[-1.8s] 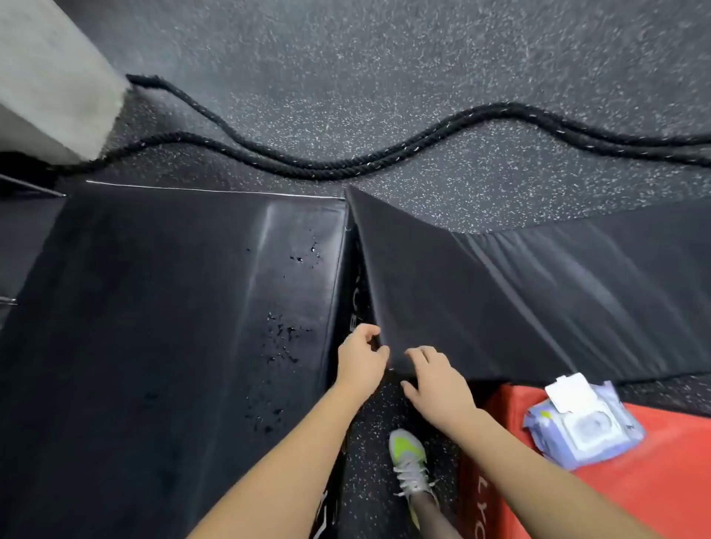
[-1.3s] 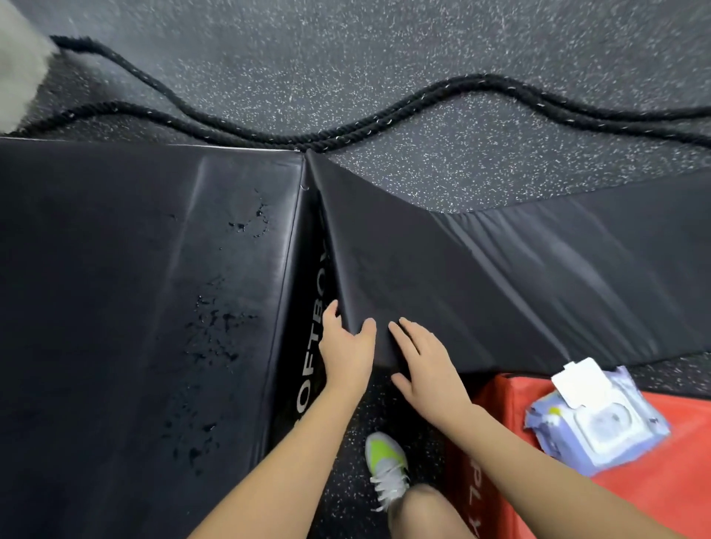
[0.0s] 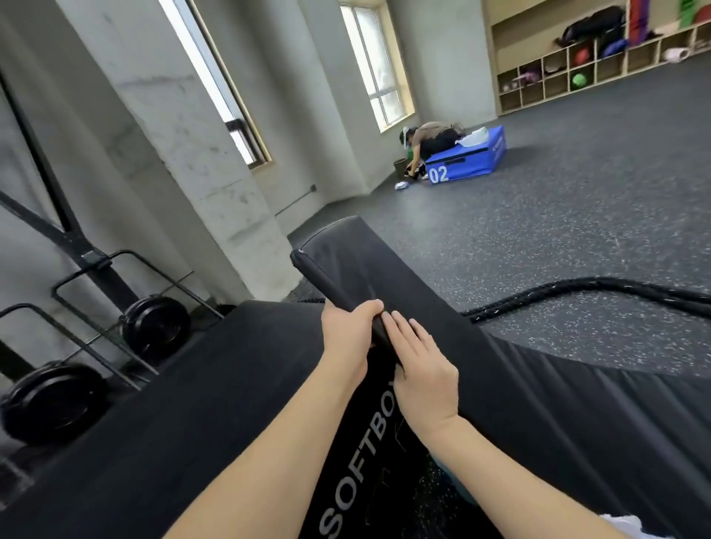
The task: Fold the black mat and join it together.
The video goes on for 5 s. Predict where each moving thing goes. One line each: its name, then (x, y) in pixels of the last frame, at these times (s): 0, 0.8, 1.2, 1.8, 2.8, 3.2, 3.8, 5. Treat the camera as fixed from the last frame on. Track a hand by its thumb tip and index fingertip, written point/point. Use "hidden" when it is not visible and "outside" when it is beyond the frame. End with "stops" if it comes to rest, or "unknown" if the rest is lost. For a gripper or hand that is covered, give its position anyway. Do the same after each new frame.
black padded mat: (544, 411) (400, 318) (312, 346) (117, 464) outside outside (319, 385) (319, 385)
pale blue wet wipe package: (628, 530) hidden hidden hidden hidden hidden hidden outside
left hand: (381, 305)/(367, 292) (63, 270)/outside (96, 404)/(114, 337) outside outside outside outside outside
right hand: (407, 362)/(386, 316) (339, 372)/(284, 317) (231, 381)/(174, 362) outside outside outside outside outside

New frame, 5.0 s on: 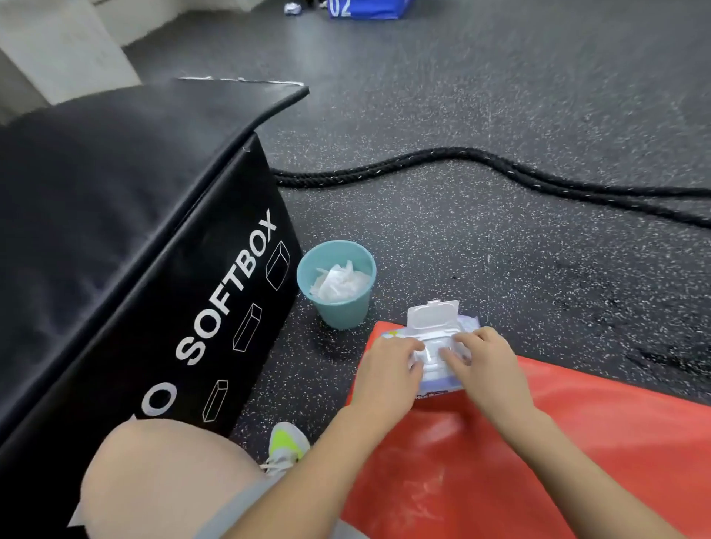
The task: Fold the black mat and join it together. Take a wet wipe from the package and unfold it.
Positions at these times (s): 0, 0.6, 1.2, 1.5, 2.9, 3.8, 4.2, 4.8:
pale blue wet wipe package: (435, 356) (440, 353) (442, 354) (436, 358) (442, 358) (444, 351) (449, 351) (437, 356)
white wet wipe: hidden hidden hidden hidden (447, 324) (437, 247) (414, 241) (396, 269)
left hand: (418, 356)/(423, 344) (436, 345)/(443, 329) (422, 354)/(438, 349) (406, 354)/(421, 347) (420, 355)/(419, 346) (447, 380)/(445, 349) (440, 328)/(430, 304) (427, 350)/(430, 342)
right hand: (447, 356)/(455, 350) (445, 349)/(448, 351) (430, 359)/(437, 364) (442, 360)/(445, 361) (458, 295)/(469, 292) (462, 217)/(469, 211) (439, 216)/(442, 211) (415, 242)/(416, 239)

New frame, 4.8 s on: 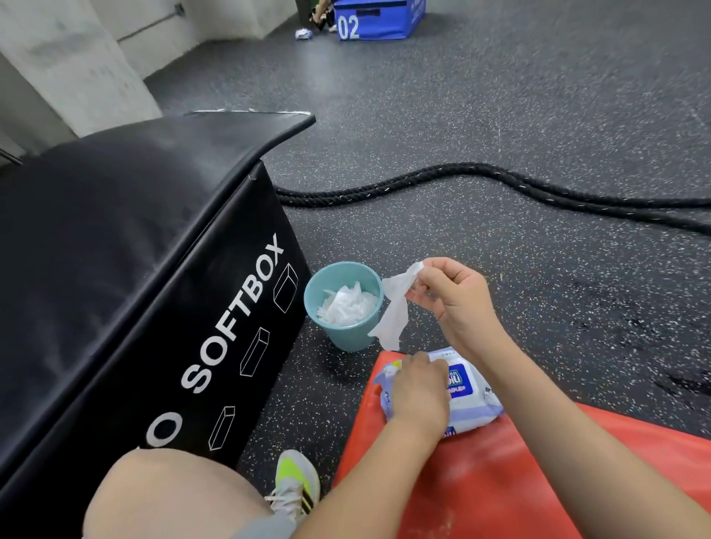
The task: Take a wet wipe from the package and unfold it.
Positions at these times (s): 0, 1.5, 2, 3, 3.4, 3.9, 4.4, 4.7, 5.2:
white wet wipe: (396, 304) hidden hidden outside hidden hidden hidden hidden hidden

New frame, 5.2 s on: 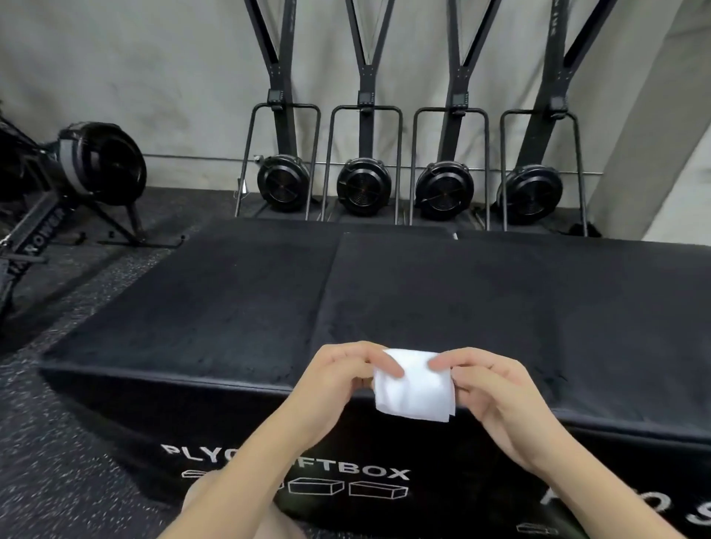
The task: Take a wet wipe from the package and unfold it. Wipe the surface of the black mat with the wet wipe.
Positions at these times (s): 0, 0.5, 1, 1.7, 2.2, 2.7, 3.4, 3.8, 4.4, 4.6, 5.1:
black padded mat: (578, 322) (578, 322) (567, 323) (589, 356) (521, 349) stops
white wet wipe: (414, 386) (386, 363) (398, 362) (438, 472) (359, 461) (338, 467) (328, 458) (331, 425) (327, 423) (338, 431) (332, 429)
left hand: (376, 369)/(399, 377) (363, 361)/(389, 348) (381, 407)/(392, 364) outside/(438, 470) (345, 431)/(345, 397) (305, 434)/(337, 462) (318, 416)/(339, 450) (313, 421)/(333, 445) (316, 423)/(318, 454) (316, 424)/(328, 444) (314, 422)/(331, 441)
right hand: (450, 373)/(431, 370) (402, 414)/(401, 376) (424, 391)/(424, 378) (475, 507)/(470, 481) (362, 465)/(351, 443) (329, 490)/(321, 481) (324, 483)/(313, 474) (328, 440)/(320, 430) (332, 432)/(321, 432) (333, 431)/(327, 434) (329, 437)/(322, 433)

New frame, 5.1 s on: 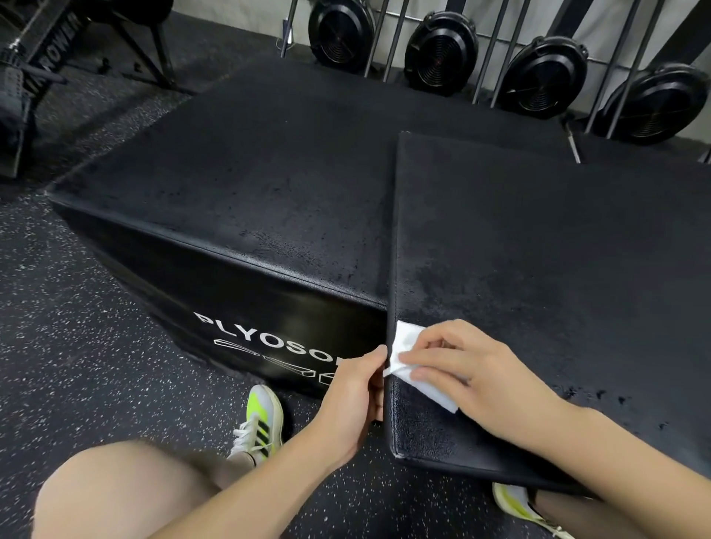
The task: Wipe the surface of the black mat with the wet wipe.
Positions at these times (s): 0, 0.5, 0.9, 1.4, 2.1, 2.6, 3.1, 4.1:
white wet wipe: (418, 362) (415, 317) (407, 291) (406, 288) (413, 241) (419, 239) (413, 221) (401, 185)
left hand: (386, 343)/(403, 368) (393, 337)/(396, 353) (402, 333)/(408, 359) (389, 351)/(399, 350) (395, 327)/(411, 304) (419, 232)/(414, 188) (413, 258)/(399, 164) (405, 263)/(399, 159)
right hand: (416, 373)/(400, 362) (410, 314)/(399, 317) (404, 289)/(393, 299) (403, 286)/(392, 291) (414, 241)/(405, 239) (423, 240)/(409, 238) (420, 225)/(405, 224) (403, 184)/(392, 187)

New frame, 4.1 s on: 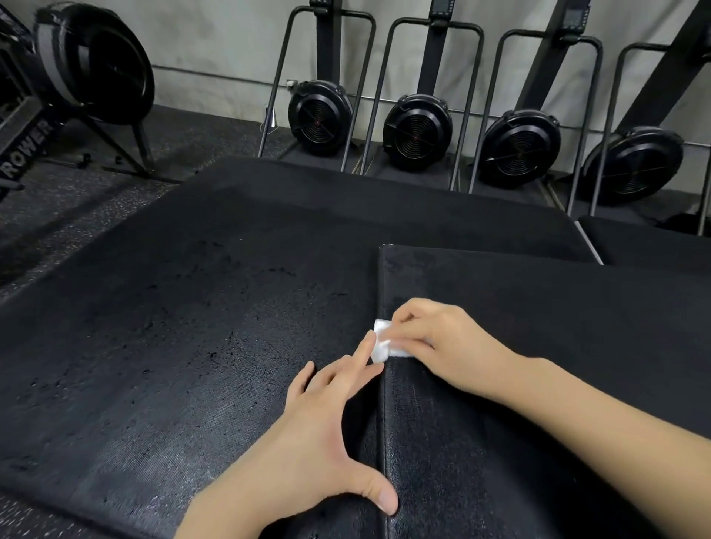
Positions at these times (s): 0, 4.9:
white wet wipe: (387, 341) (420, 284)
right hand: (390, 340)/(374, 344) (444, 296)/(443, 290)

